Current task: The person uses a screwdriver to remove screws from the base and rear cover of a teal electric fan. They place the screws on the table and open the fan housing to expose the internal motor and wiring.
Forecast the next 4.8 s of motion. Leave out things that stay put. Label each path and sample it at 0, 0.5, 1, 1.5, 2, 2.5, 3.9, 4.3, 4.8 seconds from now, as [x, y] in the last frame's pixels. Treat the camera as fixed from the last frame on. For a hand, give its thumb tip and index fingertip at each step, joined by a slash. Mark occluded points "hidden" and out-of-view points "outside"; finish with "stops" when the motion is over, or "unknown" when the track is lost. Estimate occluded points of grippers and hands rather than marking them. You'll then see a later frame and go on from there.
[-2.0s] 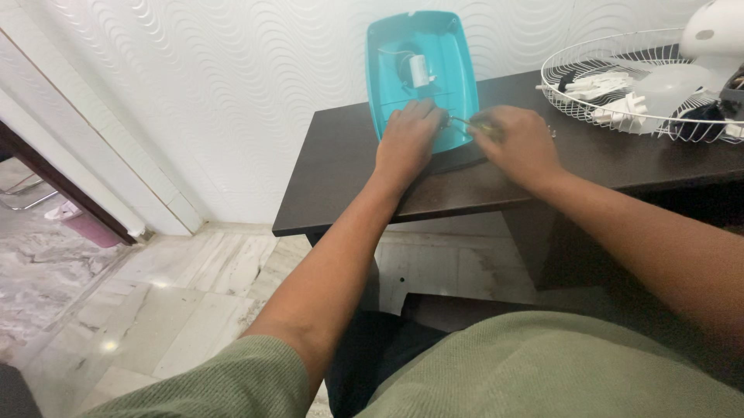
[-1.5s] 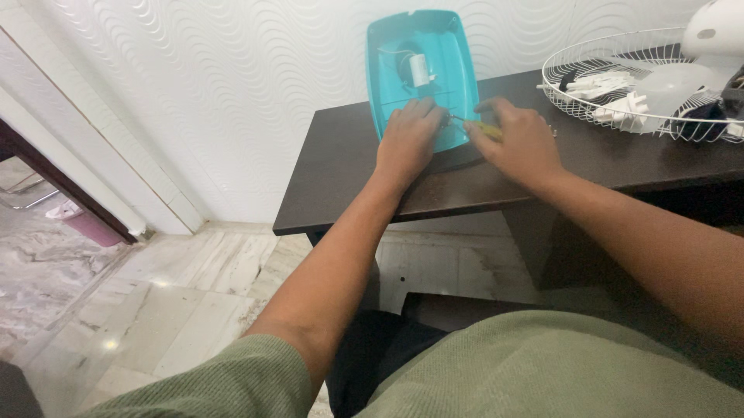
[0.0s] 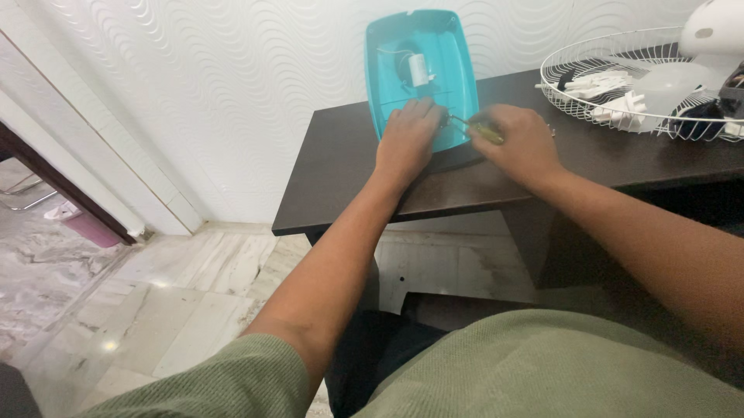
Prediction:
right hand: [470, 133]/[474, 126] [467, 134]/[466, 126] [473, 124]/[483, 120] [472, 119]/[488, 118] [468, 121]/[483, 119] [472, 131]/[479, 121] [473, 120]/[482, 120] [471, 136]/[465, 129] [474, 137]/[469, 128]

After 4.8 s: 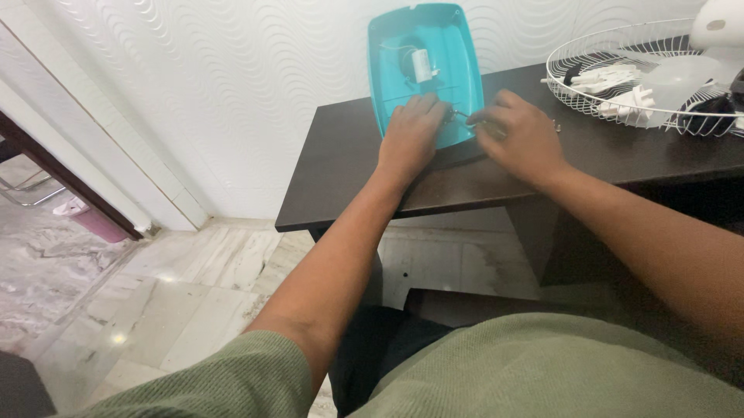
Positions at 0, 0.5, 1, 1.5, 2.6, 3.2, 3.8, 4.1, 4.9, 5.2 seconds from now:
right hand: [479, 132]/[475, 123] [476, 125]/[485, 119] [469, 128]/[476, 121] [481, 113]/[493, 111] [480, 117]/[484, 104] [476, 127]/[478, 118] [478, 127]/[478, 117] [474, 125]/[481, 119] [478, 127]/[477, 118] [480, 131]/[475, 122]

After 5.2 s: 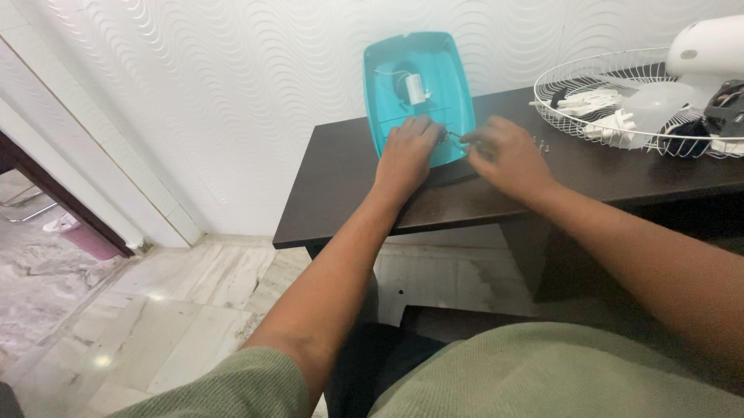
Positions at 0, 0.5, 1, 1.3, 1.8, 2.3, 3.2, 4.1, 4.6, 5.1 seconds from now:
yellow-handled screwdriver: [472, 142] [473, 142] [478, 142] [479, 141] [520, 90] [499, 104] [512, 100] [481, 95] [455, 97] [451, 95]
small metal screw: hidden hidden hidden hidden [444, 129] [482, 120] [510, 126] hidden hidden hidden
left hand: [430, 141]/[441, 134] [431, 141]/[442, 135] [449, 136]/[446, 124] [438, 135]/[444, 132] [447, 128]/[435, 124] [474, 108]/[477, 114] [480, 129]/[487, 132] [421, 98]/[407, 59] [416, 104]/[418, 98] [416, 102]/[420, 97]
right hand: [471, 150]/[466, 142] [474, 151]/[469, 137] [473, 149]/[470, 135] [472, 147]/[474, 135] [519, 113]/[504, 90] [489, 130]/[482, 113] [514, 131]/[516, 120] [482, 105]/[483, 87] [453, 103]/[451, 92] [451, 105]/[445, 89]

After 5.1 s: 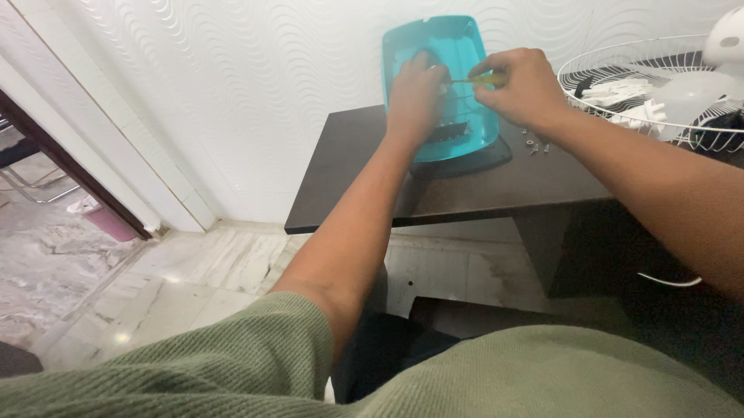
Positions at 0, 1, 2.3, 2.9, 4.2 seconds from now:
right hand: [479, 90]/[473, 74] [470, 88]/[477, 81] [469, 92]/[485, 78] [468, 79]/[485, 82] [466, 86]/[472, 62]

